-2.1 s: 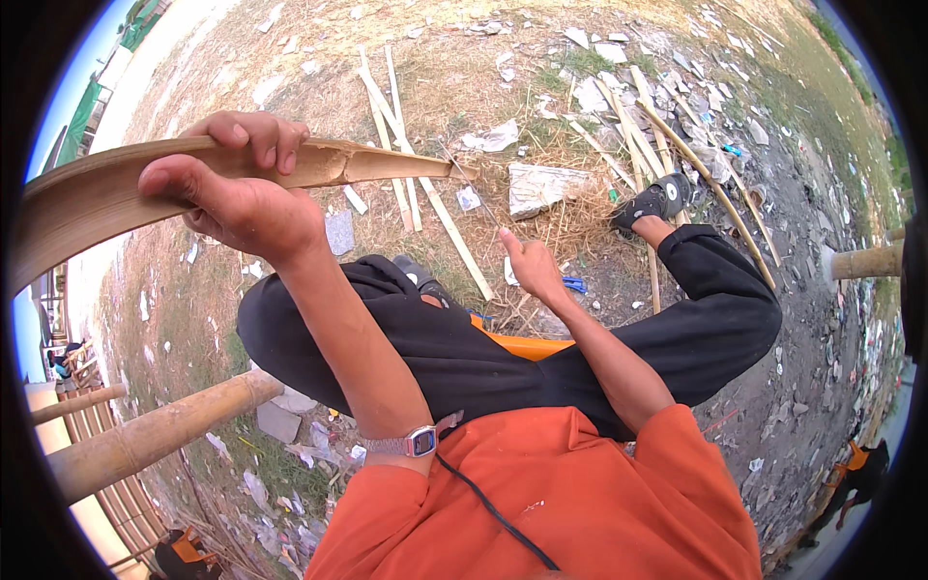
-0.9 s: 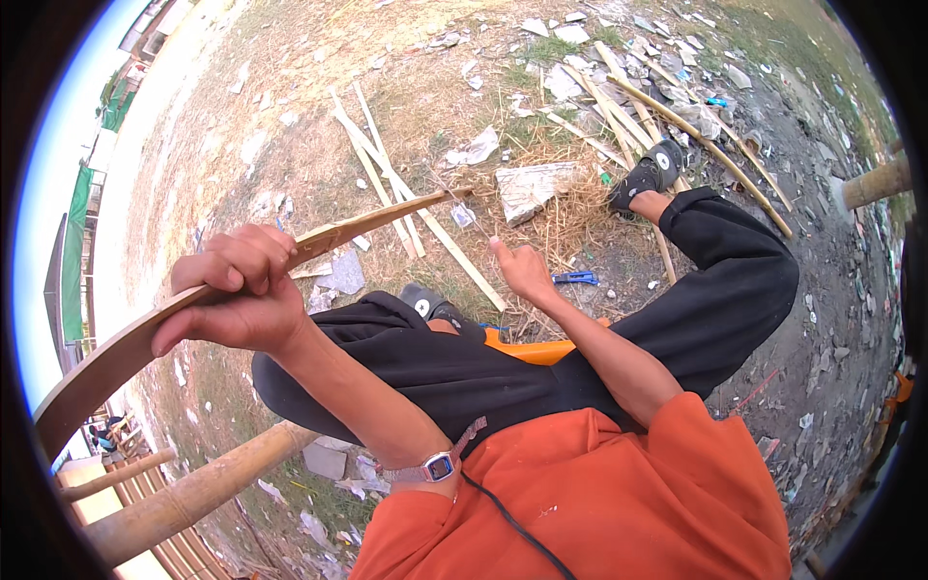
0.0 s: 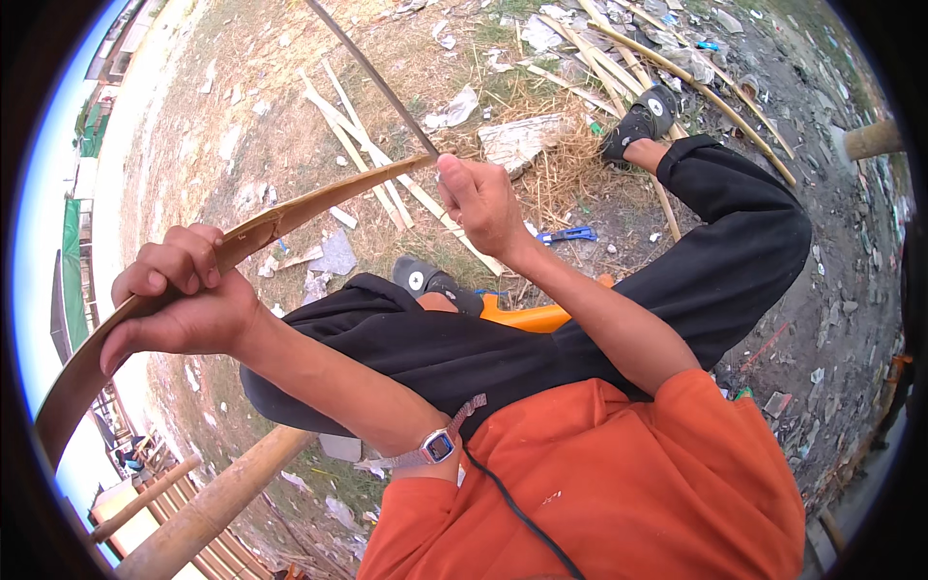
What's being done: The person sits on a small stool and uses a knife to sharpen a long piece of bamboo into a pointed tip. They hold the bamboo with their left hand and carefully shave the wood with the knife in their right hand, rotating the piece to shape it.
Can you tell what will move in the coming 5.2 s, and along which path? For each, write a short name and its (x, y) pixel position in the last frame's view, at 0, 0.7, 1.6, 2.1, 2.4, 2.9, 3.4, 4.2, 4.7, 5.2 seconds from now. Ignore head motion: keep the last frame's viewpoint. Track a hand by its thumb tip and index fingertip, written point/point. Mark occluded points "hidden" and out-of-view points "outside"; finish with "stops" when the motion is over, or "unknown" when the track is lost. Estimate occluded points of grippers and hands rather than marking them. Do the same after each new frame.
tapered bamboo strip: (258, 232) (243, 239) (275, 223) (276, 214) (258, 227) (256, 226) (255, 222) (272, 224) (278, 244) (257, 218)
machete with wooden handle: (399, 109) (467, 165) (456, 173) (462, 170) (422, 101) (430, 102) (428, 114) (466, 181) (452, 218) (425, 183)
left hand: (110, 376)/(158, 281) (112, 366)/(155, 274) (127, 371)/(179, 270) (127, 368)/(185, 263) (114, 371)/(171, 263) (109, 360)/(173, 250) (103, 352)/(168, 248) (126, 389)/(172, 303) (143, 422)/(187, 339) (93, 344)/(153, 259)
right hand: (440, 172)/(455, 213) (483, 168)/(504, 188) (483, 186)/(508, 222) (490, 192)/(509, 226) (456, 161)/(467, 209) (467, 165)/(474, 210) (456, 190)/(480, 226) (488, 211)/(509, 252) (472, 231)/(489, 259) (463, 203)/(483, 236)

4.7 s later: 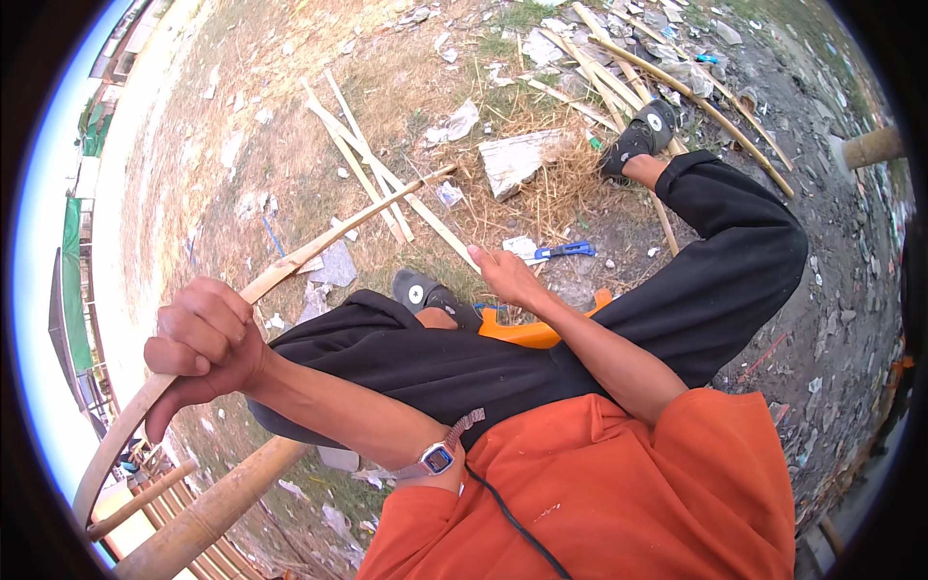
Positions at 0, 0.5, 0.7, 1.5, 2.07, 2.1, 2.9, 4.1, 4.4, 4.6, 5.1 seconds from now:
tapered bamboo strip: (281, 270) (261, 246) (245, 253) (254, 249) (262, 250) (260, 255) (268, 241) (192, 190) (213, 187) (215, 194) (224, 194)
machete with wooden handle: (451, 236) (424, 202) (426, 191) (434, 181) (425, 181) (410, 174) (411, 138) (470, 212) (434, 137) (430, 154) (474, 217)
left hand: (152, 441)/(194, 362) (102, 367)/(158, 283) (99, 353)/(155, 280) (104, 362)/(162, 269) (111, 370)/(168, 286) (114, 372)/(168, 290) (109, 365)/(166, 273) unknown
right hand: (471, 250)/(487, 277) (461, 223)/(481, 255) (457, 215)/(490, 243) (454, 196)/(494, 231) (454, 202)/(486, 237) (446, 203)/(481, 237) (432, 187)/(442, 215) (488, 220)/(505, 241) (461, 174)/(477, 206) (450, 205)/(456, 231) (484, 241)/(506, 261)

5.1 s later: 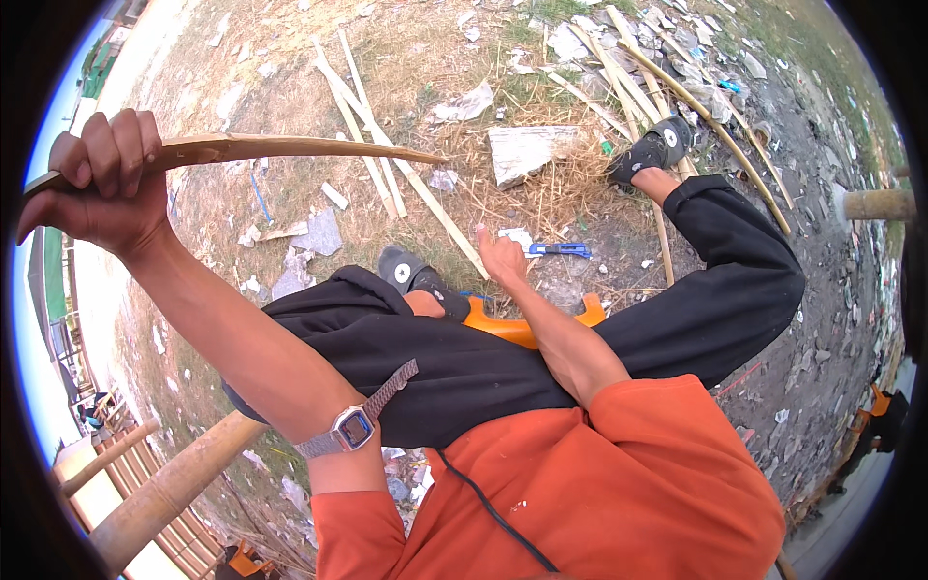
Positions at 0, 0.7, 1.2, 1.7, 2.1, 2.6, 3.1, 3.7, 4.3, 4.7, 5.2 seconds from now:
tapered bamboo strip: (218, 148) (217, 154) (208, 151) (221, 161) (210, 167) (208, 136) (209, 129) (211, 133) (231, 180) (257, 257) (277, 255)
machete with wooden handle: (473, 203) (465, 103) (472, 183) (414, 178) (438, 203) (427, 204) (509, 139) (577, 165) stops
blue utility knife: (558, 249) (558, 249) (558, 249) (558, 249) (558, 249) (558, 249) (558, 249) (558, 249) (554, 173) (539, 254) (432, 182)
right hand: (481, 229)/(499, 251) (487, 152)/(492, 187) (491, 191)/(502, 222) (445, 196)/(466, 239) (462, 215)/(469, 263) (474, 216)/(494, 257) (536, 170)/(555, 189) (562, 241)/(562, 236) (577, 187)/(575, 183) (545, 259)/(560, 248) (434, 211)/(443, 202)

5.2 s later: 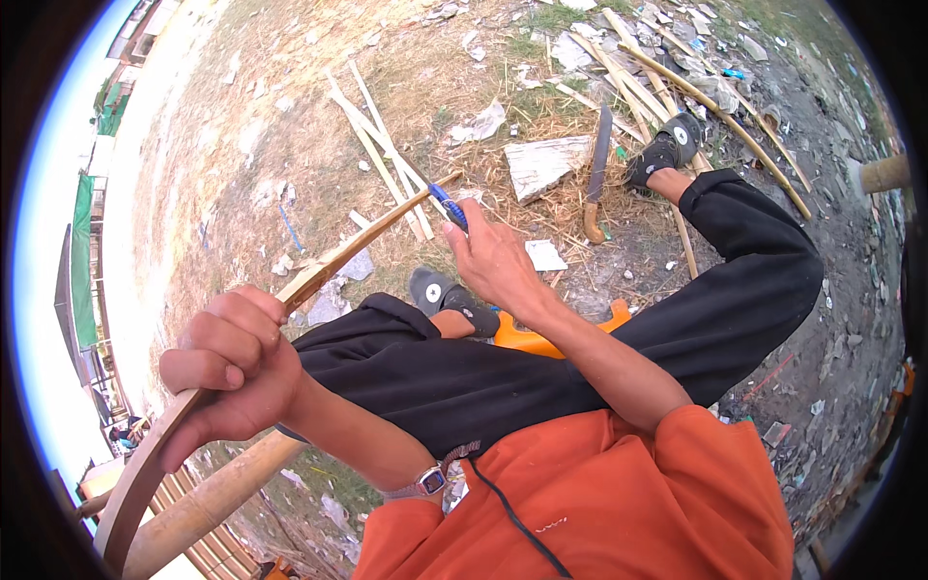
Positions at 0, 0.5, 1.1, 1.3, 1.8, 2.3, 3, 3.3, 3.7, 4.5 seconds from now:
tapered bamboo strip: (310, 280) (301, 286) (300, 295) (309, 297) (314, 294) (307, 300) (322, 306) (323, 312) (312, 306) (311, 299)
blue utility knife: (448, 206) (398, 259) (504, 261) (549, 278) (422, 259) (393, 262) (398, 295) (407, 284) (413, 255) (423, 229)
left hand: (171, 472)/(223, 379) (185, 485)/(241, 383) (179, 457)/(242, 362) (182, 458)/(247, 361) (186, 469)/(252, 367) (201, 491)/(249, 402) (232, 514)/(281, 414) (235, 511)/(288, 414) (209, 494)/(262, 407) (200, 484)/(248, 397)
right hand: (455, 231)/(464, 222) (417, 285)/(435, 276) (509, 268)/(536, 240) (570, 270)/(591, 279) (456, 260)/(469, 256) (413, 273)/(426, 267) (422, 307)/(437, 301) (431, 293)/(443, 287) (432, 261)/(444, 255) (436, 239)/(446, 236)

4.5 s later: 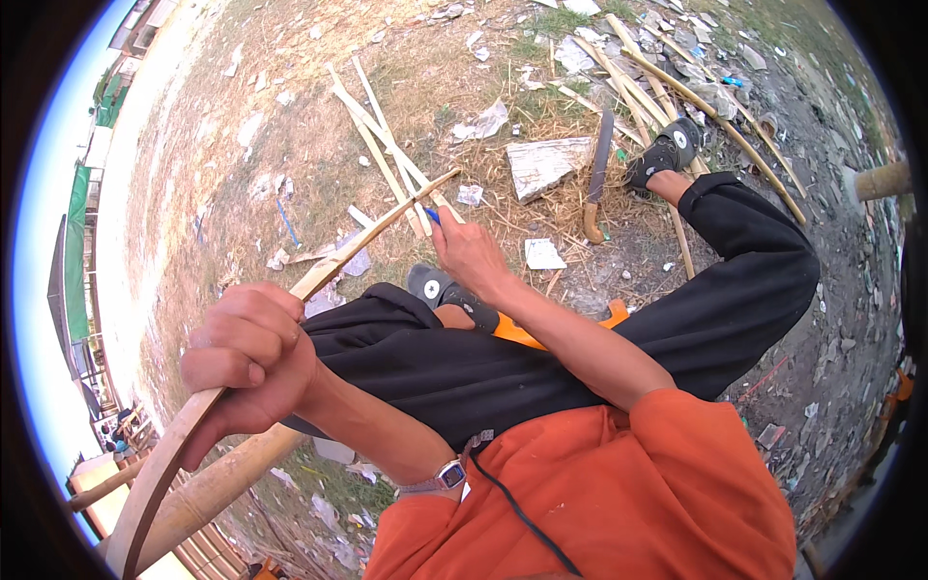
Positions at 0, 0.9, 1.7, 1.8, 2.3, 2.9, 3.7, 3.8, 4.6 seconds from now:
tapered bamboo strip: (322, 273) (312, 260) (291, 276) (288, 281) (284, 284) (293, 274) (316, 279) (322, 280) (324, 278)
blue utility knife: (432, 216) (547, 227) (504, 209) (499, 207) (412, 185) (414, 195) (422, 245) (402, 255) (442, 230)
left hand: (191, 471)/(248, 375) (168, 403)/(233, 304) (159, 407)/(218, 304) (167, 422)/(222, 320) (157, 420)/(208, 320) (165, 431)/(214, 326) (190, 454)/(248, 354) (202, 468)/(261, 352) (191, 462)/(251, 361)
right hand: (440, 230)/(450, 229) (514, 214)/(517, 206) (491, 220)/(495, 218) (498, 207)/(504, 205) (424, 203)/(432, 200) (409, 214)/(416, 214) (422, 263)/(435, 258) (409, 273)/(423, 269) (445, 244)/(452, 240)

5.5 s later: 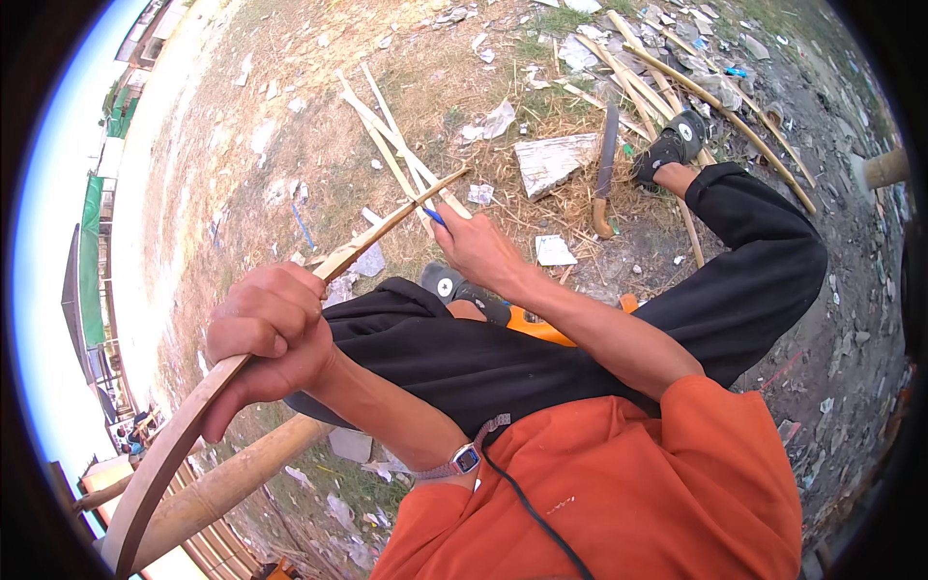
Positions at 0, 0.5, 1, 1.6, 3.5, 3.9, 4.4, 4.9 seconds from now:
tapered bamboo strip: (339, 261) (340, 258) (339, 253) (353, 270) (333, 262) (337, 248) (308, 255) (306, 255)
blue utility knife: (434, 216) (463, 209) (474, 202) (421, 247) (449, 204) (465, 197) (401, 222) (406, 214)
left hand: (206, 444)/(268, 350) (206, 444)/(273, 346) (195, 432)/(263, 339) (232, 472)/(304, 368) (222, 448)/(293, 345) (216, 429)/(290, 329) (181, 378)/(241, 289) (182, 383)/(242, 298)
right hand: (440, 228)/(450, 225) (465, 217)/(472, 216) (475, 211)/(483, 210) (436, 255)/(450, 268) (454, 209)/(461, 227) (465, 197)/(483, 214) (404, 231)/(423, 254) (413, 221)/(431, 239)

